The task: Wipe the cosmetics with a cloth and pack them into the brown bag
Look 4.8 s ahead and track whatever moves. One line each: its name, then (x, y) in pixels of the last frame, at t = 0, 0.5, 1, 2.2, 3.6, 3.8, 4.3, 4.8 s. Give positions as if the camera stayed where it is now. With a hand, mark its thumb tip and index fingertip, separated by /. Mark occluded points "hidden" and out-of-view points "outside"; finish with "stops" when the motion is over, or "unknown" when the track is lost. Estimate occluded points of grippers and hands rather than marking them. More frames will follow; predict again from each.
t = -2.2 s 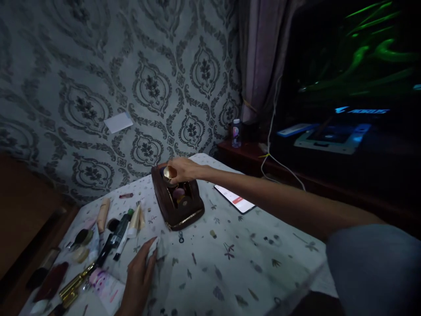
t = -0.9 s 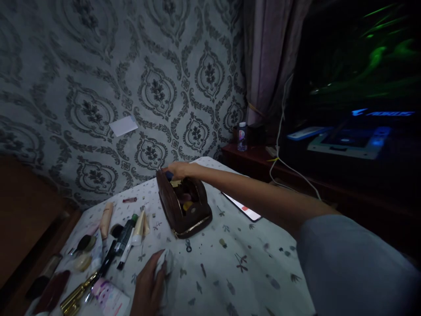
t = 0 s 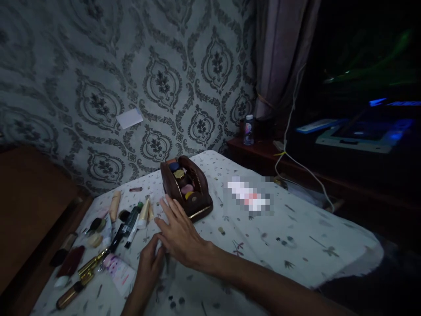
white cloth: (159, 248) (137, 264) (100, 240) (118, 217) (134, 272) (135, 275) (132, 270) (127, 271)
dark jar with black lid: (124, 215) (124, 215) (124, 215) (127, 213) (148, 246) (147, 247) (144, 253) (141, 255)
left hand: (164, 243)/(167, 236) (133, 273)/(140, 256) (100, 241)/(105, 232) (124, 217)/(123, 208) (136, 240)/(144, 231) (134, 241)/(146, 240) (132, 241)/(144, 251) (127, 241)/(135, 257)
right hand: (160, 232)/(156, 220) (143, 248)/(149, 259) (138, 255)/(140, 262) (141, 253)/(138, 246) (140, 257)/(137, 241) (141, 258)/(138, 240) (137, 262)/(136, 247) (132, 266)/(133, 249)

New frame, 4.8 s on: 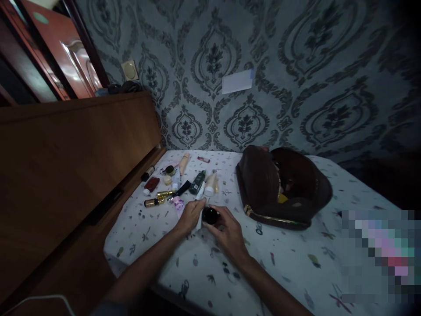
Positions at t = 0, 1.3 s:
dark jar with black lid: (210, 216) (221, 210)
left hand: (206, 199)/(204, 213) (208, 200)/(214, 209)
right hand: (204, 219)/(207, 208) (213, 214)/(218, 203)

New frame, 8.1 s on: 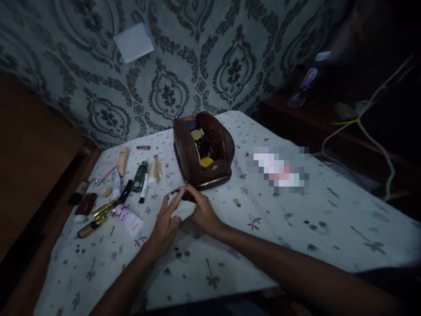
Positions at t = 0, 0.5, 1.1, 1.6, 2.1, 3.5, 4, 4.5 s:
white cloth: (172, 198) (161, 203) (171, 232) (194, 216) hidden hidden (137, 213) (142, 214)
green-lidded jar: (185, 196) (172, 208) (176, 203) (221, 147) (208, 143) hidden hidden hidden
left hand: (180, 212)/(183, 191) (160, 195)/(166, 192) (162, 198)/(175, 220) (197, 189)/(201, 184) (186, 186)/(200, 167) (173, 201)/(182, 185) (126, 203)/(130, 198) unknown
right hand: (179, 208)/(176, 192) (166, 222)/(166, 203) (170, 214)/(173, 193) (211, 152)/(219, 138) (207, 152)/(202, 139) unknown

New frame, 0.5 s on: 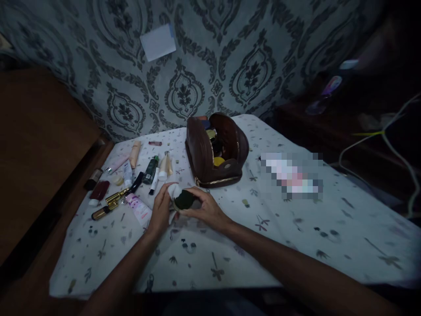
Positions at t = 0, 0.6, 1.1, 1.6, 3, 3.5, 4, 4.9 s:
white cloth: (173, 195) (181, 222) (206, 208) hidden hidden (149, 202) (154, 203) (166, 205)
green-lidded jar: (184, 200) (188, 196) (240, 145) (223, 142) hidden hidden hidden hidden
small pale yellow jar: (118, 180) (118, 180) (118, 180) (118, 180) (118, 180) (118, 180) (118, 180) (187, 190)
left hand: (172, 187)/(178, 186) (175, 190)/(185, 213) (210, 183)/(214, 180) (196, 182)/(212, 165) (184, 194)/(195, 179) (140, 192)/(143, 188) unknown
right hand: (178, 212)/(178, 195) (181, 205)/(185, 187) (230, 149)/(237, 137) (221, 151)/(218, 137) unknown

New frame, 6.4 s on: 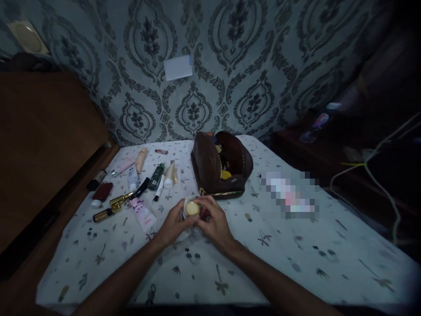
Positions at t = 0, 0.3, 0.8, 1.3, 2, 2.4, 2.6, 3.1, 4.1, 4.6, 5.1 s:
white cloth: (186, 215) (185, 220) (184, 223) (184, 223) (226, 204) (223, 206) (222, 207) (222, 207) (223, 205) (218, 217) (185, 216)
small pale yellow jar: (192, 209) (191, 207) (194, 207) (193, 211) (238, 155) hidden hidden hidden (227, 170) stops
left hand: (198, 214)/(197, 204) (194, 210)/(195, 208) (192, 209)/(189, 213) (195, 213)/(194, 211) (232, 201)/(228, 180) (226, 204)/(228, 185) (226, 205)/(228, 187) (225, 205)/(228, 184) (222, 206)/(228, 185) (217, 223)/(223, 201) (180, 231)/(190, 218)
right hand: (193, 214)/(191, 202) (191, 214)/(188, 198) (191, 213)/(194, 200) (192, 215)/(190, 203) (235, 160)/(237, 148) (229, 169)/(223, 164) (227, 170)/(220, 166) (233, 164)/(229, 167) (269, 188)/(243, 184) (268, 185)/(242, 181) (224, 198)/(213, 195)

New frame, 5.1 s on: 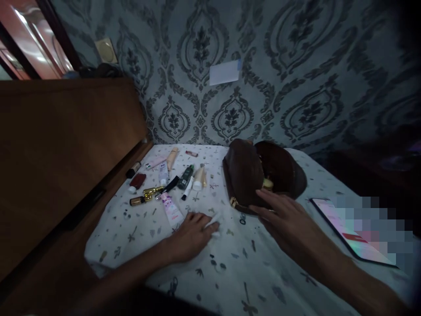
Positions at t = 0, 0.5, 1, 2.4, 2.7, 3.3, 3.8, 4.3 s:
white cloth: (214, 222) (176, 199) hidden hidden hidden (178, 199) (207, 210) (211, 210)
foundation bottle with black cap: (134, 169) (134, 169) (134, 169) (138, 166) (137, 166) (191, 209) (208, 216) (215, 208)
left hand: (207, 235)/(220, 225) (173, 201)/(176, 204) (149, 192)/(151, 190) (136, 172)/(133, 168) (136, 171)/(133, 171) (188, 202)/(187, 192) (215, 213)/(211, 198) (211, 207)/(213, 196)
right hand: (267, 215)/(251, 208) (205, 227)/(197, 224) (205, 229)/(197, 224) (207, 230)/(198, 226) (206, 230)/(198, 226) (201, 236)/(207, 201) (202, 231)/(207, 206) (213, 224)/(212, 200)

